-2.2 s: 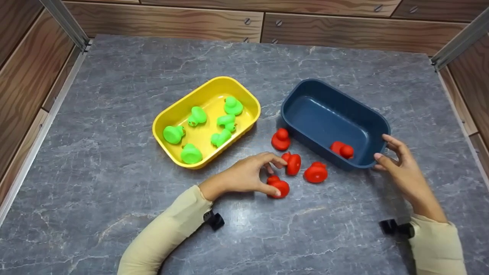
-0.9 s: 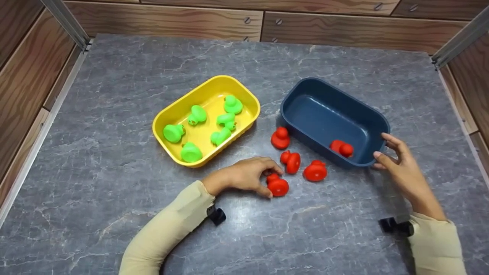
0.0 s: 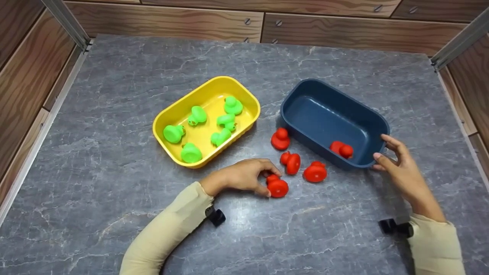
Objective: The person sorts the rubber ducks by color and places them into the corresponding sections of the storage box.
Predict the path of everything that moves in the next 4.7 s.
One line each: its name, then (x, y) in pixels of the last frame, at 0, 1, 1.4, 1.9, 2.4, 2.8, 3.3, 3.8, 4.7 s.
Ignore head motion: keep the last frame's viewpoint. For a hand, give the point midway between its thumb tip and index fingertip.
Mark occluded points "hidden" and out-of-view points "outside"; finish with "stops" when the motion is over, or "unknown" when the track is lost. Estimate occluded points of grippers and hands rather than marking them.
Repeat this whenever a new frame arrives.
red rubber duck: (277, 186) (279, 181) (281, 173) (286, 162) (298, 148) (307, 138) (318, 127) (327, 124) (330, 117)
left hand: (281, 188) (283, 184) (287, 177) (290, 163) (302, 152) (310, 142) (320, 132) (329, 128) (333, 122)

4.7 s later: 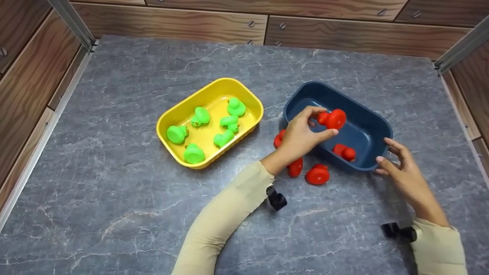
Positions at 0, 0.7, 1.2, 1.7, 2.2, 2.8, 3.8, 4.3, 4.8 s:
red rubber duck: (333, 119) (324, 132) (309, 131) stops
red rubber duck: (295, 167) (295, 167) (295, 167) (295, 167) (295, 167) (295, 167) (294, 165) (293, 164) (293, 158)
left hand: (336, 125) (335, 122) (325, 129) (307, 144) (300, 159) (299, 164) (301, 170) (301, 169) (300, 162)

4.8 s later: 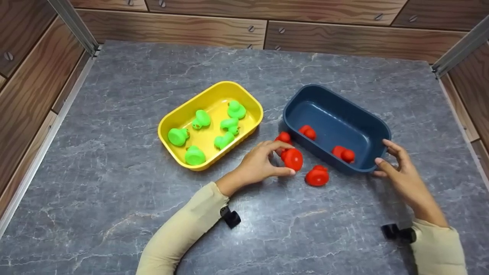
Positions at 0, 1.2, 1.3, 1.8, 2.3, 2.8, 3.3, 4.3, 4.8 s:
red rubber duck: (292, 159) (306, 138) (307, 137) (317, 131) (319, 127) (325, 136) (348, 133) stops
left hand: (299, 163) (313, 144) (315, 143) (324, 136) (325, 132) (323, 127) (329, 143) (330, 175) (328, 178)

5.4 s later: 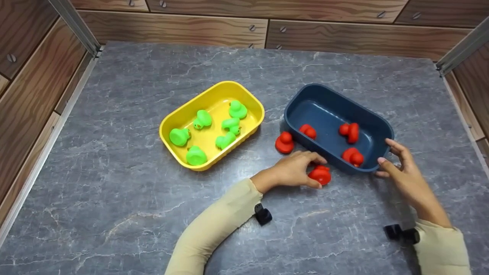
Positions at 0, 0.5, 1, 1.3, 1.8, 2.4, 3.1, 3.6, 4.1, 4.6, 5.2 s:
red rubber duck: (320, 176) (319, 176) (318, 176) (319, 174) (323, 166) (324, 159) (322, 138) (329, 131) (328, 124) (331, 126) (346, 139)
left hand: (327, 178) (325, 178) (324, 178) (324, 176) (328, 169) (329, 160) (328, 142) (333, 134) (333, 128) (335, 130) (329, 134)

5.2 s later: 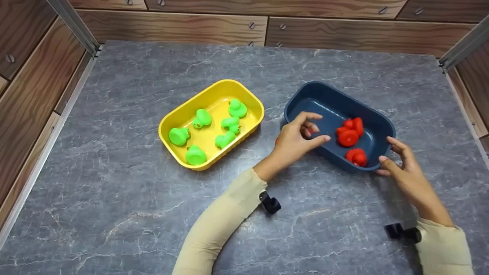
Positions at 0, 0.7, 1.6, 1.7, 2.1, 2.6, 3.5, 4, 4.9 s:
red rubber duck: (283, 140) (283, 140) (283, 140) (283, 140) (283, 140) (284, 140) (284, 142) (283, 143) (293, 140)
left hand: (330, 132) (305, 135) (294, 145) (294, 144) (293, 146) (292, 145) (292, 146) (291, 148) (300, 145)

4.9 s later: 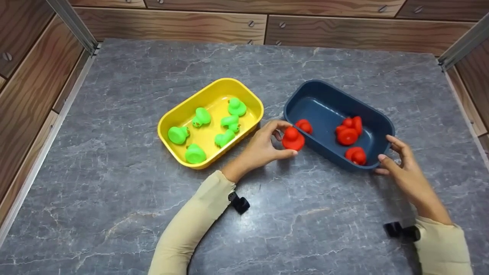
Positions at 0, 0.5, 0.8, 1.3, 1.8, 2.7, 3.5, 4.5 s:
red rubber duck: (293, 139) (302, 136) (308, 133) (315, 127) (323, 123) stops
left hand: (300, 144) (308, 141) (315, 138) (321, 131) (328, 128) (330, 129) (328, 131) (287, 131)
right hand: (383, 149) (383, 149) (383, 149) (383, 149) (383, 149) (383, 149) (383, 149) (395, 147)

